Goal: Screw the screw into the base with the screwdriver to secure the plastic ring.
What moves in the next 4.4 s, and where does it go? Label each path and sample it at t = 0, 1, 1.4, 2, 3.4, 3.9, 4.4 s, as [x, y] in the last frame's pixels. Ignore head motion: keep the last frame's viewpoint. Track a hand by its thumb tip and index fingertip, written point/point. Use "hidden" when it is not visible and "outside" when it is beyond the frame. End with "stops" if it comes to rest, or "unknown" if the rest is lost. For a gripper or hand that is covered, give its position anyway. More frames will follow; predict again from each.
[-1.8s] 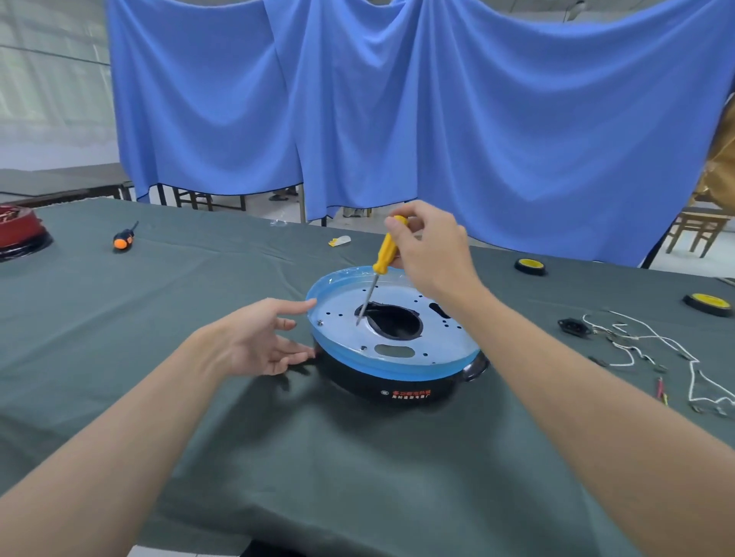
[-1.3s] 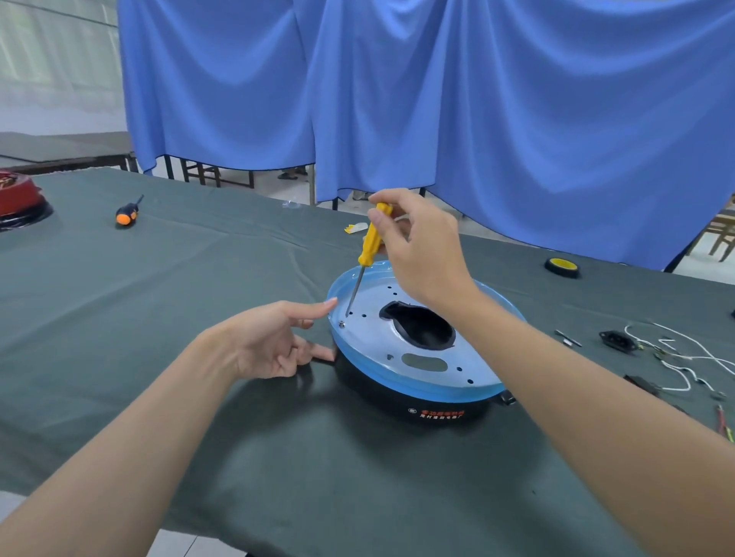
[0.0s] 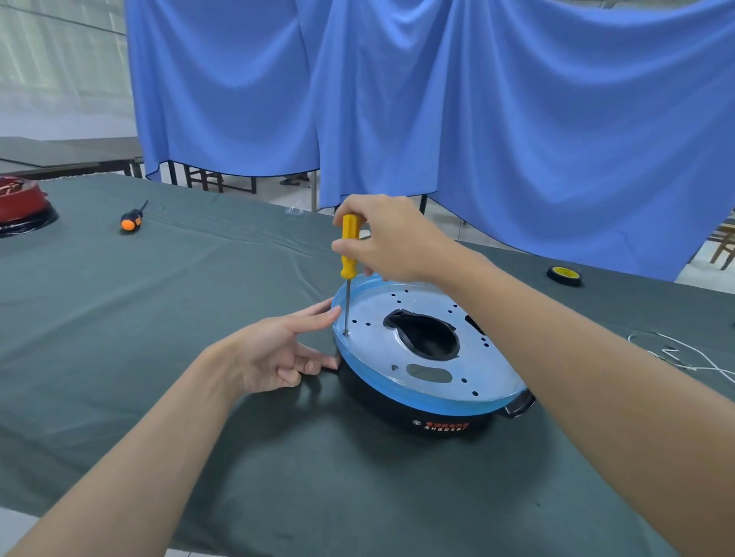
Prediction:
yellow-handled screwdriver: [349, 269] [362, 273] [392, 256] [397, 255] [399, 256] [391, 255] [390, 263]
black round base with blue plastic ring: [427, 345] [431, 343] [454, 335] stops
small metal screw: [346, 334] [350, 327] [378, 306] [382, 308] [381, 303] [380, 303] [376, 312]
left hand: [345, 313]/[352, 302] [349, 307]/[359, 296] [379, 292]/[390, 286] [381, 285]/[396, 285] [381, 279]/[386, 295] [383, 284]/[385, 296] [375, 292]/[386, 287]
right hand: [332, 238]/[337, 230] [335, 238]/[352, 236] [366, 227]/[390, 232] [386, 229]/[391, 225] [375, 241]/[389, 221] [378, 238]/[382, 229] [383, 250]/[385, 242]

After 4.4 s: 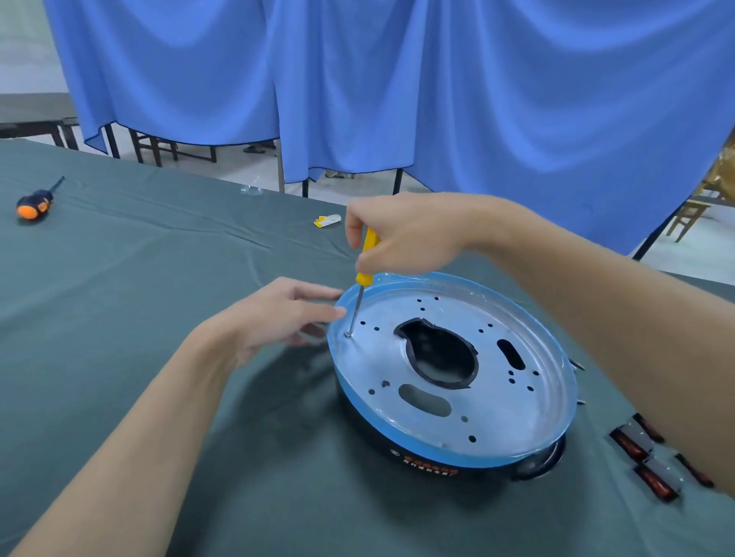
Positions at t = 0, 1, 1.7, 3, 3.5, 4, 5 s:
left hand: [345, 309]/[360, 301] [338, 314]/[350, 319] [361, 299]/[368, 290] [367, 301]/[360, 298] [369, 301]/[358, 298] [372, 308]/[361, 305] [366, 309]/[376, 310]
right hand: [354, 261]/[357, 248] [352, 251]/[365, 257] [350, 252]/[368, 260] [367, 270]/[356, 267] [381, 256]/[366, 276] [364, 276]/[366, 279] [343, 243]/[355, 250]

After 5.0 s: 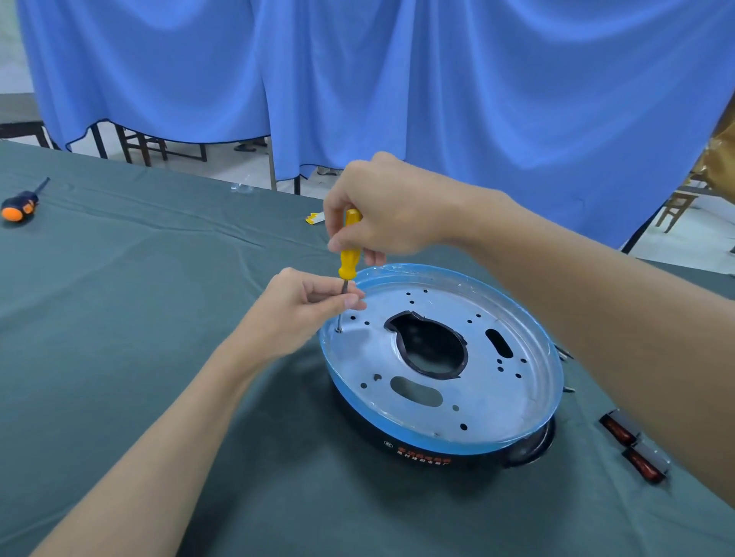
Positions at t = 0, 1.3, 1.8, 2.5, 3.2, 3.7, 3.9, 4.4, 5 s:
left hand: [358, 303]/[367, 304] [369, 297]/[366, 284] [361, 274]/[369, 268] [354, 275]/[364, 269] [365, 279]/[351, 275] [364, 279]/[354, 274] [363, 276]/[368, 271] [372, 280]/[361, 274] [358, 271]/[366, 268]
right hand: [332, 237]/[345, 245] [331, 228]/[367, 243] [336, 239]/[348, 246] [335, 243]/[346, 243] [324, 230]/[358, 238] [319, 233]/[357, 234] [339, 236]/[355, 239] [327, 226]/[363, 231] [342, 246]/[349, 243]

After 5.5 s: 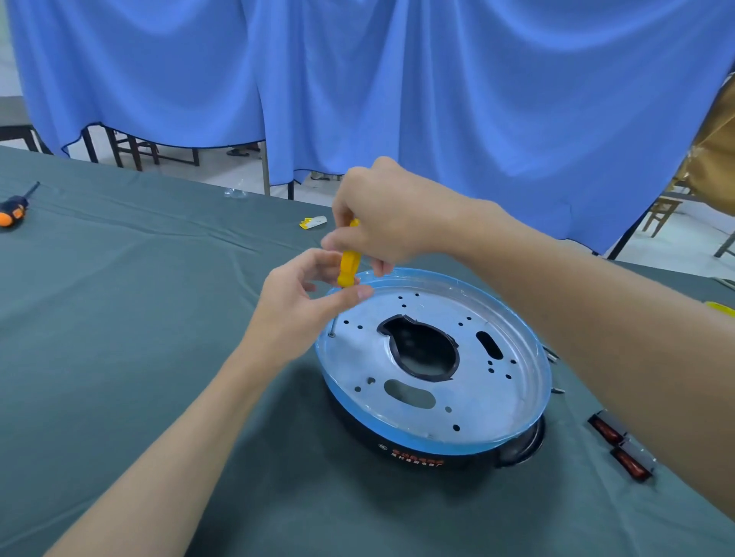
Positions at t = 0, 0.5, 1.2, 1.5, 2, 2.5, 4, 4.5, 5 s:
left hand: [367, 287]/[359, 275] [355, 279]/[349, 274] [354, 276]/[360, 275] [355, 274]/[354, 271] [355, 274]/[354, 270] [357, 275]/[357, 273] [340, 297]/[331, 319] [341, 287]/[348, 307] [340, 291]/[337, 317]
right hand: [331, 234]/[355, 243] [323, 246]/[348, 248] [334, 245]/[349, 248] [322, 243]/[344, 246] [329, 241]/[333, 235] [324, 243]/[351, 244] unknown

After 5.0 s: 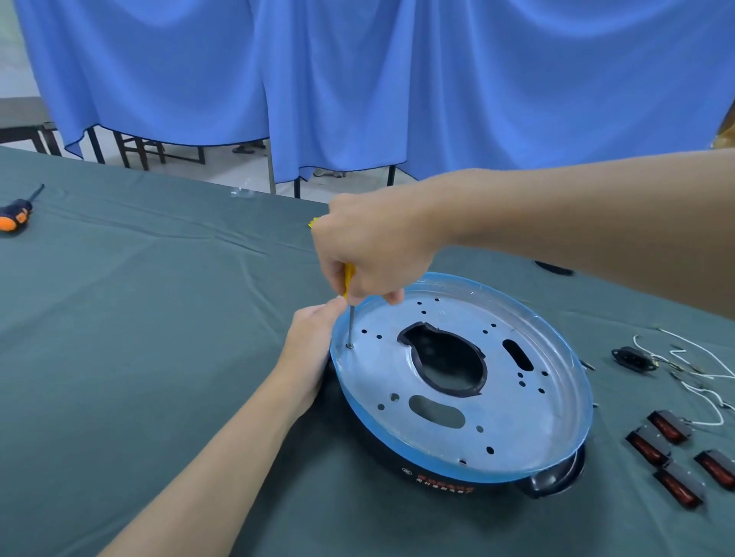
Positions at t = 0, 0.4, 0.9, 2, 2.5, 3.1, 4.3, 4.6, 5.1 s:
yellow-handled screwdriver: [350, 287] [355, 294] [410, 293] [398, 302] [450, 273] [398, 278] [383, 281] [370, 285] [372, 284]
left hand: [356, 298]/[354, 328] [349, 298]/[359, 328] [351, 324]/[360, 343] [360, 323]/[358, 325] [369, 313]/[351, 323] [370, 320]/[335, 341] [374, 328]/[323, 336] stops
right hand: [351, 288]/[359, 291] [348, 266]/[349, 289] [413, 287]/[417, 323] [401, 295]/[396, 325] [423, 284]/[439, 277] [385, 257]/[409, 263] [390, 247]/[408, 274] [356, 270]/[379, 271] [341, 246]/[385, 244]

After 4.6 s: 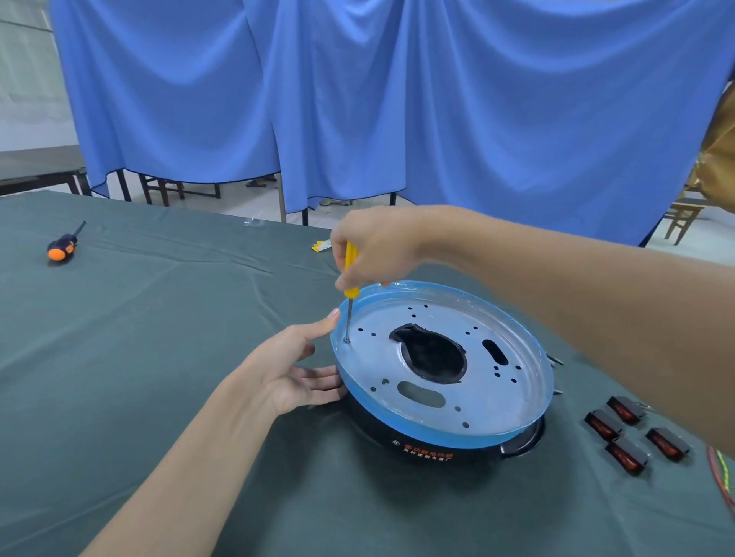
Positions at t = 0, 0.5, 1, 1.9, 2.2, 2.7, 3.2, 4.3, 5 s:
right hand: [339, 276]/[359, 278] [328, 258]/[362, 255] [338, 260]/[342, 253] [347, 252]/[351, 250] [345, 259]/[348, 250] [324, 262]/[363, 259] [348, 292]/[365, 283] [348, 302]/[353, 290] [361, 288]/[349, 278]

